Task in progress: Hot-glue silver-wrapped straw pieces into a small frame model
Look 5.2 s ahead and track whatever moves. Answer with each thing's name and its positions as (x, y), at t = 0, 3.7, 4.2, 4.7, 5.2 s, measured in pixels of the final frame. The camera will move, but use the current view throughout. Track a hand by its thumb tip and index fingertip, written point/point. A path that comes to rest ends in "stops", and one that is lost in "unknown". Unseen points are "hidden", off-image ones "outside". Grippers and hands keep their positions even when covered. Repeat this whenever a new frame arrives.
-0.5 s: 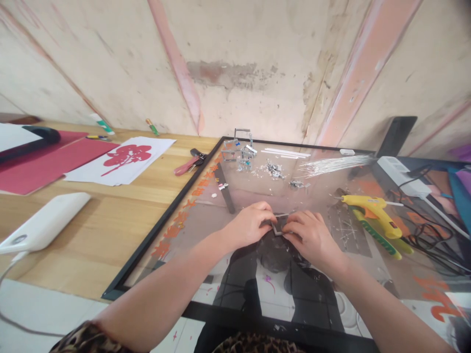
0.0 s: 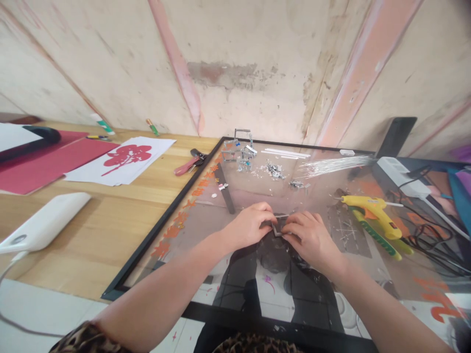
yellow hot glue gun: (374, 210) (331, 211) (316, 216) stops
left hand: (270, 226)/(278, 225) (272, 213)/(271, 209) (270, 220)/(272, 216) stops
right hand: (287, 233)/(283, 235) (332, 227)/(326, 219) (318, 227)/(318, 221) (318, 226)/(321, 226) (317, 226)/(320, 225)

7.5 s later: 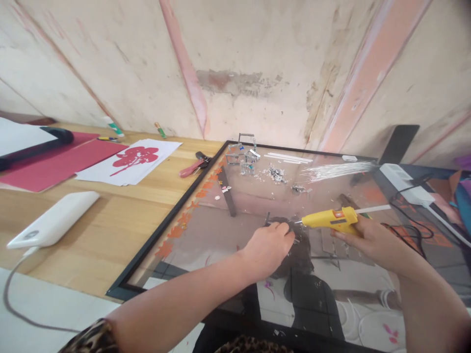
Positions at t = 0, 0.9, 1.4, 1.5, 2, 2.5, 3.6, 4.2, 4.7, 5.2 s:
yellow hot glue gun: (335, 220) (321, 233) (319, 233) (320, 233) (319, 233) (320, 233) (334, 226) (373, 206) (368, 212) (368, 212)
left hand: (285, 244)/(289, 244) (277, 243)/(276, 244) (276, 242)/(275, 245) (275, 242)/(275, 245) (276, 242)/(275, 244) (277, 244)/(279, 239) (280, 245)/(285, 234) (260, 219)/(260, 211) (269, 225)/(269, 218) (268, 225)/(266, 224)
right hand: (337, 233)/(337, 226) (325, 244)/(329, 244) (324, 244)/(328, 247) (323, 244)/(327, 245) (323, 244)/(325, 246) (324, 246)/(330, 249) (336, 243)/(330, 232) (379, 216)/(383, 209) (307, 240)/(308, 239) (296, 241)/(297, 243)

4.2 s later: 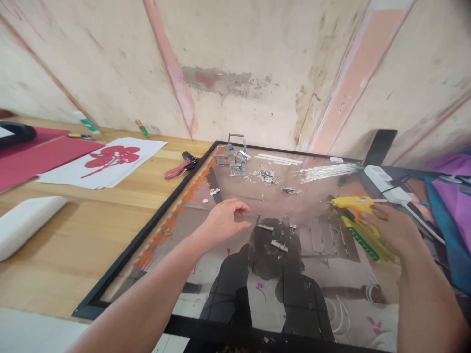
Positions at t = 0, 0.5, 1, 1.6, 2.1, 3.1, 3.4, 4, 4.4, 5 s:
L-shaped silver straw piece: (264, 227) (263, 226) (261, 227) (261, 241) (269, 244) (264, 240) stops
left hand: (250, 222)/(250, 213) (259, 227)/(259, 220) (258, 228)/(256, 227) (257, 241)/(255, 239) (264, 241)/(261, 242) (261, 236)/(269, 234) (263, 236)/(270, 235) (272, 247)/(272, 243) stops
right hand: (364, 215)/(367, 208) (296, 242)/(298, 240) (286, 243)/(287, 245) (289, 244)/(289, 245) (290, 247)/(290, 248) (286, 242)/(285, 247) (286, 245)/(285, 249) (286, 246)/(285, 250) (287, 248)/(285, 253) (285, 249)/(282, 247)

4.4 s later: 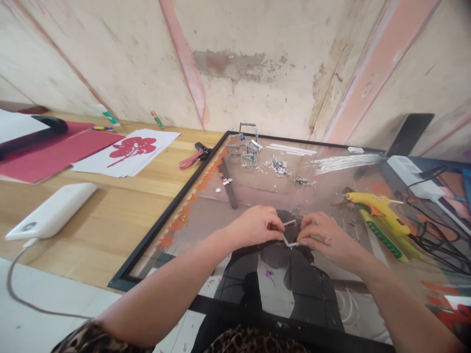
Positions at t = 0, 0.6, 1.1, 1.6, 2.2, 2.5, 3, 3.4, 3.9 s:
right hand: (302, 240)/(300, 245) (300, 241)/(296, 238) (293, 245)/(294, 244) (292, 244)/(293, 246) (293, 244)/(292, 246) (294, 243)/(291, 244) (292, 245)/(289, 244) (293, 243)/(290, 245) (293, 243)/(293, 247)

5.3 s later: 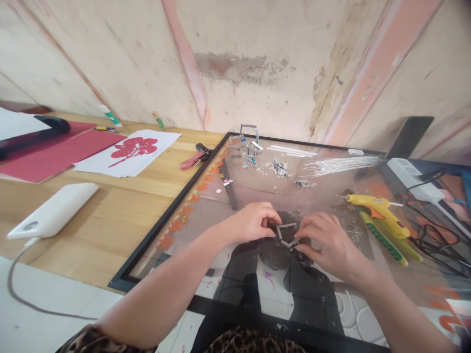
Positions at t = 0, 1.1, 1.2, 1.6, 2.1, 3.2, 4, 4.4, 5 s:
L-shaped silver straw piece: (280, 231) (281, 232) (281, 232) (281, 234) (283, 237) (288, 238) (290, 241) (290, 242) (279, 237)
left hand: (276, 235)/(281, 227) (277, 234)/(279, 234) (277, 234)/(279, 234) (277, 235)/(278, 234) (278, 236)/(278, 235) (283, 238)/(284, 235) (292, 242)/(289, 242) (292, 245)/(290, 243) (274, 236)/(277, 234)
right hand: (302, 243)/(300, 240) (293, 241)/(295, 244) (293, 241)/(295, 244) (294, 240)/(296, 243) (294, 239)/(296, 242) (309, 239)/(306, 241) (306, 238)/(298, 237) (303, 239)/(297, 240) (296, 247)/(293, 243)

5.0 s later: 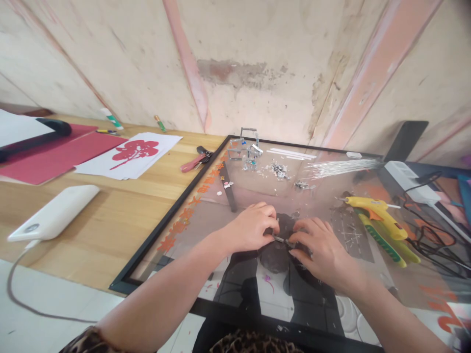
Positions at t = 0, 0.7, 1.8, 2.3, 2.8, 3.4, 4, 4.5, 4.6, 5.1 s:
yellow hot glue gun: (375, 211) (375, 211) (364, 206) (359, 203) (339, 231) (327, 238) stops

